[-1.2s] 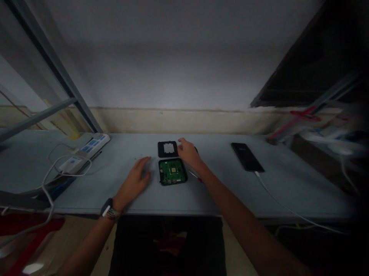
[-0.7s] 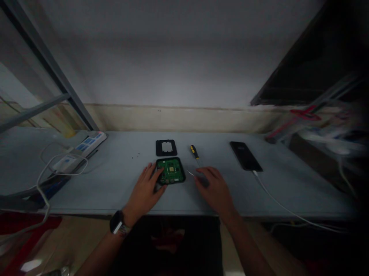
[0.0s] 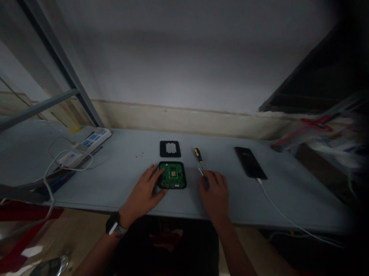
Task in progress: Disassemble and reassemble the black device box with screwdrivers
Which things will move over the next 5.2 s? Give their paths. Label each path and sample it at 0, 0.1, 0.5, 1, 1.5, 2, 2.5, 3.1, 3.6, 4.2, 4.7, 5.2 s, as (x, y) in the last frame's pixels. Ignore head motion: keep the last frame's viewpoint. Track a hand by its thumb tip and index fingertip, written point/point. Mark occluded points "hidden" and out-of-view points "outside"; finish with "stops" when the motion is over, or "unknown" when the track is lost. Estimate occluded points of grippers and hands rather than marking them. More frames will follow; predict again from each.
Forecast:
left hand: (163, 187)/(164, 169) (162, 180)/(161, 163) (165, 162)/(161, 150) (164, 168)/(162, 154) (163, 171)/(163, 157) (162, 171)/(162, 157) (163, 171)/(162, 157) (147, 161)/(150, 164) (136, 174)/(126, 184) (136, 179)/(130, 189) (141, 176)/(143, 174) (161, 157)/(164, 150)
right hand: (202, 177)/(199, 172) (198, 174)/(194, 167) (178, 161)/(179, 149) (176, 165)/(176, 154) (177, 170)/(177, 158) (177, 170)/(178, 158) (178, 170)/(178, 158) (192, 169)/(189, 171) (196, 174)/(201, 190) (197, 177)/(201, 191) (191, 176)/(196, 188) (186, 154)/(182, 151)

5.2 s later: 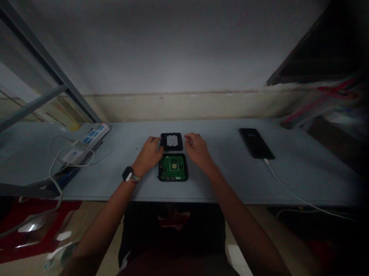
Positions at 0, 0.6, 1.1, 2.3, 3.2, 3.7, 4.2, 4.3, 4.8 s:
black square device cover with label: (171, 141) (172, 141) (174, 135) (180, 147) (171, 165) (171, 166) stops
left hand: (161, 146)/(164, 139) (163, 138)/(163, 133) (162, 137)/(162, 128) (170, 144)/(176, 141) (129, 170)/(133, 164) (132, 172)/(134, 166) stops
right hand: (187, 141)/(183, 138) (182, 136)/(180, 133) (184, 132)/(183, 127) (179, 145)/(172, 143) (169, 178)/(164, 155) (170, 179)/(163, 158) (169, 178)/(162, 158) (169, 179)/(162, 158) (167, 166)/(160, 153)

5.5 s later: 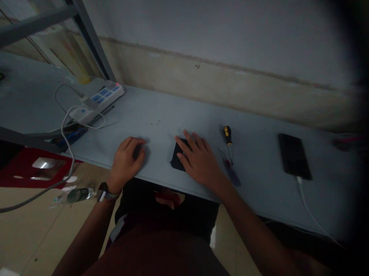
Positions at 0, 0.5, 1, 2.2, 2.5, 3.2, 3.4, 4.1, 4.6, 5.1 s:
black square device cover with label: (187, 156) (188, 156) (189, 156) (188, 155) (190, 156) (193, 150) stops
yellow and black screwdriver: (228, 136) (228, 136) (228, 136) (228, 136) (228, 136) (227, 132) (231, 125) (245, 122) (242, 115) (233, 114)
tiny black screw: hidden hidden hidden hidden hidden hidden hidden hidden (170, 117) (197, 118)
left hand: (143, 149)/(146, 144) (147, 150)/(150, 144) (186, 161)/(191, 139) (184, 165)/(183, 140) (189, 169)/(195, 145) (194, 164)/(198, 142) (186, 151)/(190, 134) (151, 124)/(151, 125) (171, 122)/(169, 121) (197, 118)/(194, 119)
right hand: (180, 153)/(176, 137) (205, 144)/(202, 130) (196, 165)/(202, 144) (195, 167)/(195, 147) (195, 167)/(195, 148) (224, 133)/(229, 132) (227, 126)/(230, 128) (248, 112)/(244, 115) (246, 111)/(247, 114) (238, 114)/(236, 113)

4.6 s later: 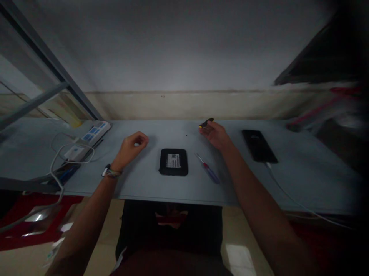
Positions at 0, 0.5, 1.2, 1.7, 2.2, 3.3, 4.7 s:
yellow and black screwdriver: (205, 124) (196, 125) stops
tiny black screw: (148, 139) (171, 134) stops
left hand: (149, 142)/(148, 142) (170, 135)/(170, 135) (171, 136)/(172, 135) (171, 136)/(172, 135) (171, 136)/(172, 135) (168, 132)/(169, 133) (167, 135)/(168, 134)
right hand: (205, 121)/(208, 123) (198, 125)/(198, 124) (196, 127)/(196, 125) (195, 126)/(196, 125) (195, 126)/(196, 125) (198, 123)/(199, 123) (199, 122)/(201, 122)

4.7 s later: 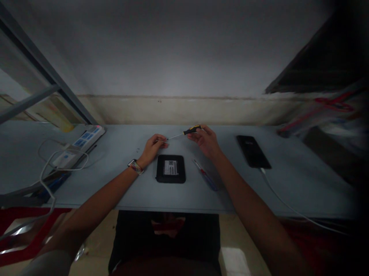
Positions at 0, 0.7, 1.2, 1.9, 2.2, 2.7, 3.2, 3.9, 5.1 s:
yellow and black screwdriver: (191, 130) (195, 130) (177, 145) (173, 151) (171, 152) (171, 152) (170, 153) (170, 156) (170, 156)
tiny black screw: (167, 140) (168, 155) hidden hidden hidden hidden hidden hidden hidden
left hand: (164, 141)/(165, 140) (165, 188)/(175, 159) (174, 182)/(181, 153) (174, 182)/(181, 159) stops
right hand: (196, 128)/(197, 128) (200, 126)/(198, 122) (177, 144)/(176, 136) (173, 150)/(171, 142) (171, 152)/(168, 144) (170, 154)/(169, 144) (170, 155)/(167, 146) (170, 159)/(165, 150) (168, 160)/(168, 152)

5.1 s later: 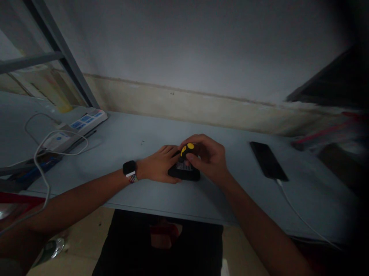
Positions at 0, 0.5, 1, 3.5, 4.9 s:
right hand: (183, 156)/(184, 146) (188, 149)/(184, 144) (182, 147)/(181, 144) (180, 153)/(191, 146) (182, 152)/(188, 149)

